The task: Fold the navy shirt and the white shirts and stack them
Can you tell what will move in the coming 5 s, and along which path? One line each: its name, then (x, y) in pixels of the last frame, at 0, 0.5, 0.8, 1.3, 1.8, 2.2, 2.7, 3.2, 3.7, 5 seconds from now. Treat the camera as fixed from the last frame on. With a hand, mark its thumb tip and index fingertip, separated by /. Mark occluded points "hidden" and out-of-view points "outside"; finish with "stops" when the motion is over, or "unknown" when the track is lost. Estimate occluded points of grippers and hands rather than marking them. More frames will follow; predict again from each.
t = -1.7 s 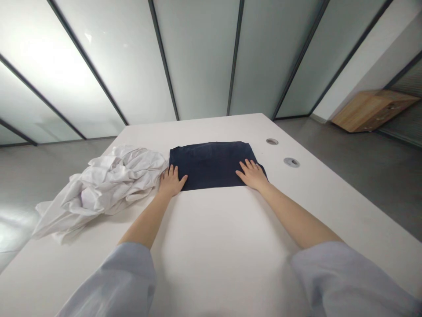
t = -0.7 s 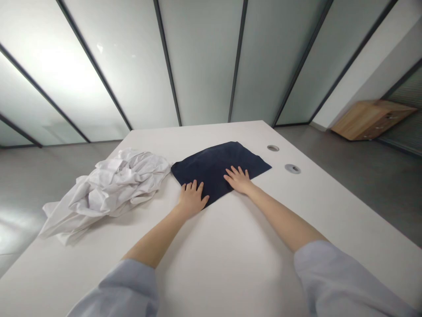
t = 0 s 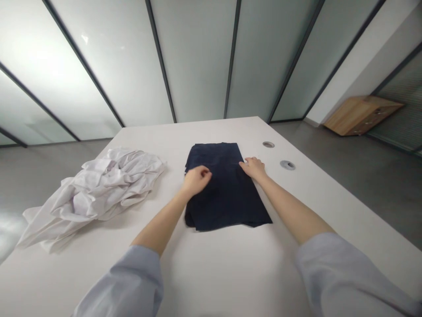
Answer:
navy shirt: (222, 183) (220, 184) (221, 184) (220, 185) (220, 186) (216, 178) (213, 142) (210, 166) (211, 172) (209, 175)
left hand: (210, 176)/(210, 174) (198, 173)/(190, 169) (197, 170)/(183, 160) (197, 171)/(197, 163) (197, 180)/(196, 170) (191, 163)/(188, 157) (184, 159)/(186, 151) (182, 184)/(187, 174) (190, 187)/(190, 176) (181, 172)/(176, 168)
right hand: (240, 162)/(244, 161) (241, 167)/(242, 166) (241, 165)/(242, 160) (241, 167)/(237, 166) (245, 173)/(236, 165) (244, 157)/(240, 156) (245, 154)/(241, 151) (241, 180)/(235, 173) (239, 180)/(233, 175) (240, 170)/(242, 171)

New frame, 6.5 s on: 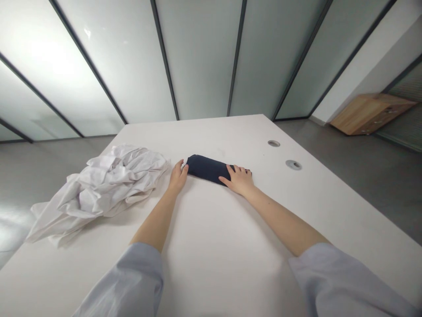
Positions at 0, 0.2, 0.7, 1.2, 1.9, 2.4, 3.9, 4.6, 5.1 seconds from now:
navy shirt: (214, 170) (217, 181) (218, 177) (271, 156) (299, 160) stops
white button-up shirt: (120, 175) (120, 175) (120, 175) (120, 175) (120, 175) (120, 175) (120, 175) (127, 176) (116, 105)
left hand: (186, 165)/(184, 160) (186, 165)/(185, 160) (186, 166)/(185, 162) (187, 166)/(187, 166) (190, 170)/(190, 170) (192, 172)/(192, 172) (192, 171)/(192, 168) (122, 174)/(121, 171) (73, 98)/(89, 103)
right hand: (221, 177)/(227, 167) (221, 179)/(226, 174) (211, 186)/(211, 173) (264, 163)/(265, 156) (257, 161)/(255, 158) (230, 174)/(226, 170) stops

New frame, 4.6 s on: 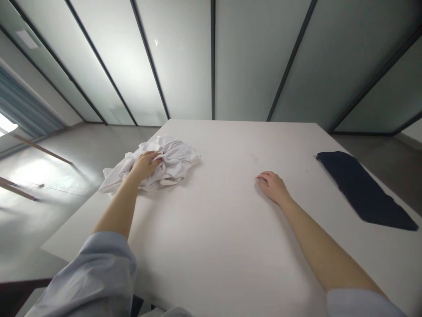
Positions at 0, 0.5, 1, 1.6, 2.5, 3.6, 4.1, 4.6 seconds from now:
white button-up shirt: (165, 161) (170, 102) (245, 175) (244, 175) (246, 176) (247, 177) (242, 169) (247, 168)
left hand: (161, 159)/(160, 157) (143, 94)/(152, 99) (242, 181)/(236, 170) (220, 170)/(222, 168) (224, 174)/(223, 167) (230, 171)/(226, 173) (240, 190)/(238, 174) (225, 177)/(225, 167)
right hand: (259, 180)/(256, 179) (258, 180)/(256, 179) (272, 174)/(270, 167) (270, 175)/(272, 174) (269, 180)/(274, 172) (277, 177)/(280, 174) (258, 177)/(257, 186) (281, 177)/(282, 169)

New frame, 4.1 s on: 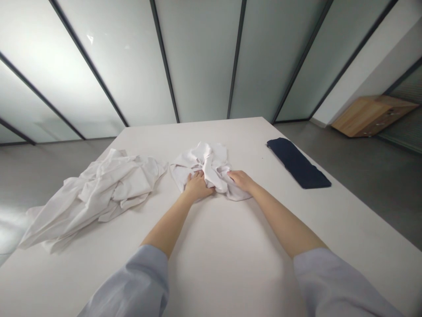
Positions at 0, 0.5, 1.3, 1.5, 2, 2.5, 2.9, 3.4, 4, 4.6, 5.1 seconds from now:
white button-up shirt: (211, 169) (216, 167) (216, 184) (218, 187) (221, 180) (211, 172) (212, 164) (210, 162) (216, 169) stops
left hand: (214, 189)/(209, 175) (197, 180)/(195, 170) (201, 171)/(196, 170) (212, 179)/(201, 171) (218, 188)/(211, 176) (197, 175)/(195, 174) (211, 182)/(201, 173) (210, 178)/(210, 179) (213, 179)/(216, 180) (202, 176)/(199, 170) (203, 177)/(199, 171)
right hand: (227, 173)/(227, 181) (245, 168)/(245, 161) (225, 178)/(223, 177) (228, 177)/(227, 168) (235, 170)/(239, 168) (244, 168)/(242, 167) (232, 174)/(232, 173) (228, 177)/(228, 180) (251, 157)/(243, 155) (249, 158)/(244, 157) (238, 164)/(239, 160)

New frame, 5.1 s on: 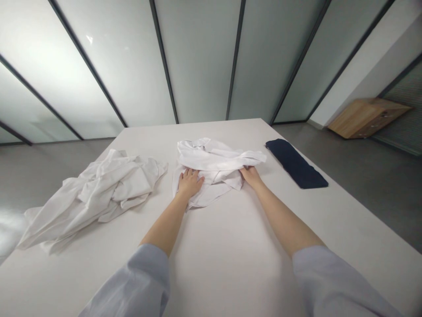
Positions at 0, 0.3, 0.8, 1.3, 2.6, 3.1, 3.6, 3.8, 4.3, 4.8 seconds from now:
white button-up shirt: (213, 167) (214, 168) (215, 170) (216, 173) (210, 189) (211, 190) (215, 188) (216, 191) (215, 189) (214, 188)
left hand: (202, 178)/(199, 171) (203, 178)/(198, 170) (203, 179)/(198, 170) (198, 181)/(196, 171) (144, 152)/(152, 148) (195, 171)/(194, 164) (195, 180)/(196, 171) (196, 184)/(196, 174) (196, 177)/(192, 168) (196, 181)/(191, 174)
right hand: (237, 164)/(238, 160) (248, 157)/(248, 155) (276, 146)/(275, 147) (250, 185)/(253, 185) (233, 171)/(229, 168) (227, 174)/(226, 177) unknown

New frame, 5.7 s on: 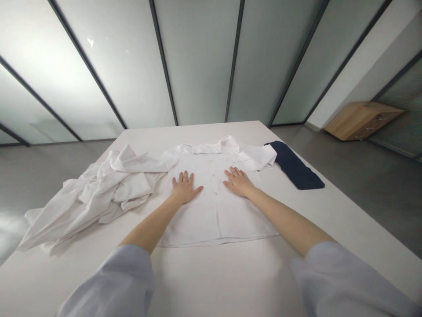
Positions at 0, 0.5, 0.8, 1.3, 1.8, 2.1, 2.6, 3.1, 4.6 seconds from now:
white button-up shirt: (216, 188) (216, 193) (215, 200) (216, 209) (216, 207) (216, 206) (216, 196) stops
left hand: (202, 187)/(192, 174) (198, 175)/(191, 166) (197, 183)/(190, 172) (198, 167)/(196, 156) (199, 157)/(195, 145) (205, 173)/(197, 164) (203, 166)/(195, 160) (202, 176)/(196, 170) (209, 185)/(210, 172)
right hand: (224, 182)/(225, 172) (225, 173)/(226, 164) (226, 180)/(228, 171) (222, 163)/(223, 155) (219, 147)/(222, 139) (217, 172)/(222, 164) (220, 164)/(223, 160) (245, 165)/(244, 164) (225, 172)/(223, 175)

